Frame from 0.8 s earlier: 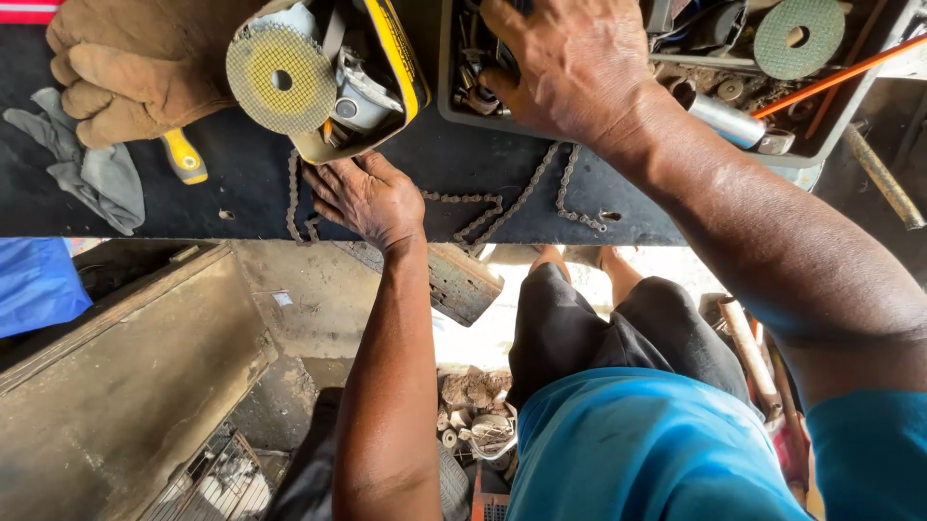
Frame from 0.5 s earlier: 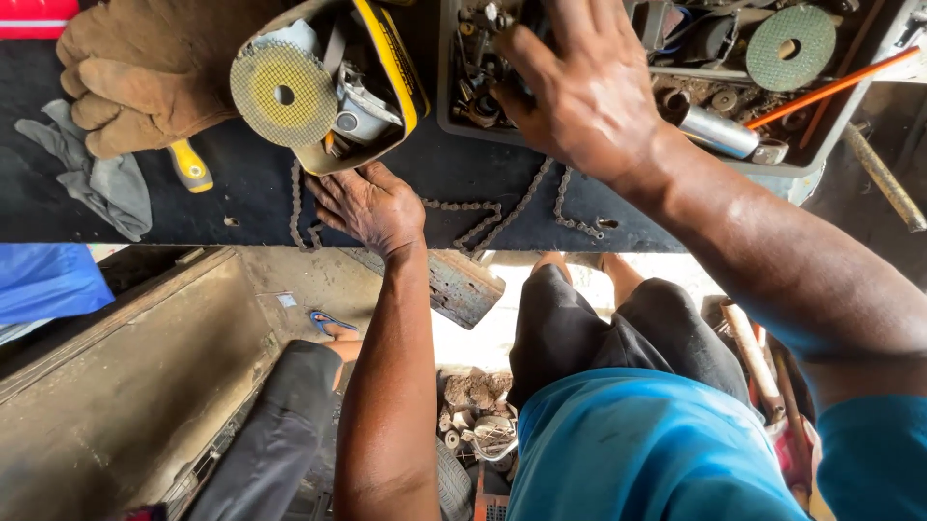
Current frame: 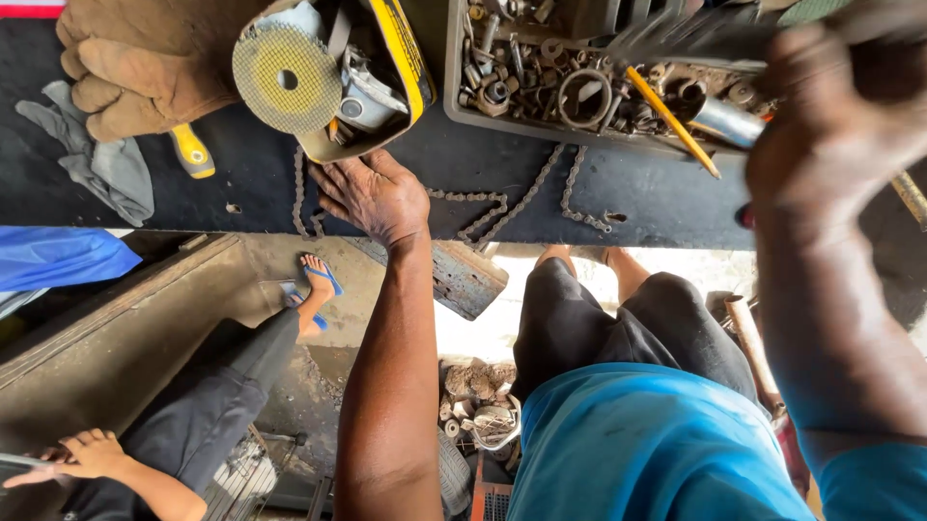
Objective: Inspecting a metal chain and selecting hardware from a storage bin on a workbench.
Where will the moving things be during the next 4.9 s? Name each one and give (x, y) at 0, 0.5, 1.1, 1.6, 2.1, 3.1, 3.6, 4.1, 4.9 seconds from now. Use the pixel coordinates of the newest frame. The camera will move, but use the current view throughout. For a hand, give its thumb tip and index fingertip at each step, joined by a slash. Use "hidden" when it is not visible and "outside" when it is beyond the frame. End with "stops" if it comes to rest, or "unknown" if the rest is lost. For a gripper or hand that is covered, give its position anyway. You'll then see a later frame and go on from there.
metal roller chain: (498, 201) (498, 201) (498, 201) (498, 201) (498, 201) (498, 201) (498, 201) (492, 196) (557, 324)
large metal ring: (584, 98) (584, 98) (596, 92) (627, 102) (659, 113) hidden hidden hidden hidden
yellow pencil: (671, 120) (671, 120) (671, 120) (701, 130) (701, 128) hidden hidden hidden hidden
left hand: (366, 150)/(320, 141) (366, 143)/(318, 133) (367, 148)/(324, 132) (364, 146)/(322, 132) (363, 144)/(318, 132) (367, 142)/(320, 131) (365, 145)/(325, 132) (357, 151)/(324, 133) (538, 364)/(496, 303)
right hand: (797, 21)/(801, 53) (821, 26)/(839, 33) (481, 153)/(476, 110) (572, 130)/(576, 127) (564, 209)/(573, 176) unknown

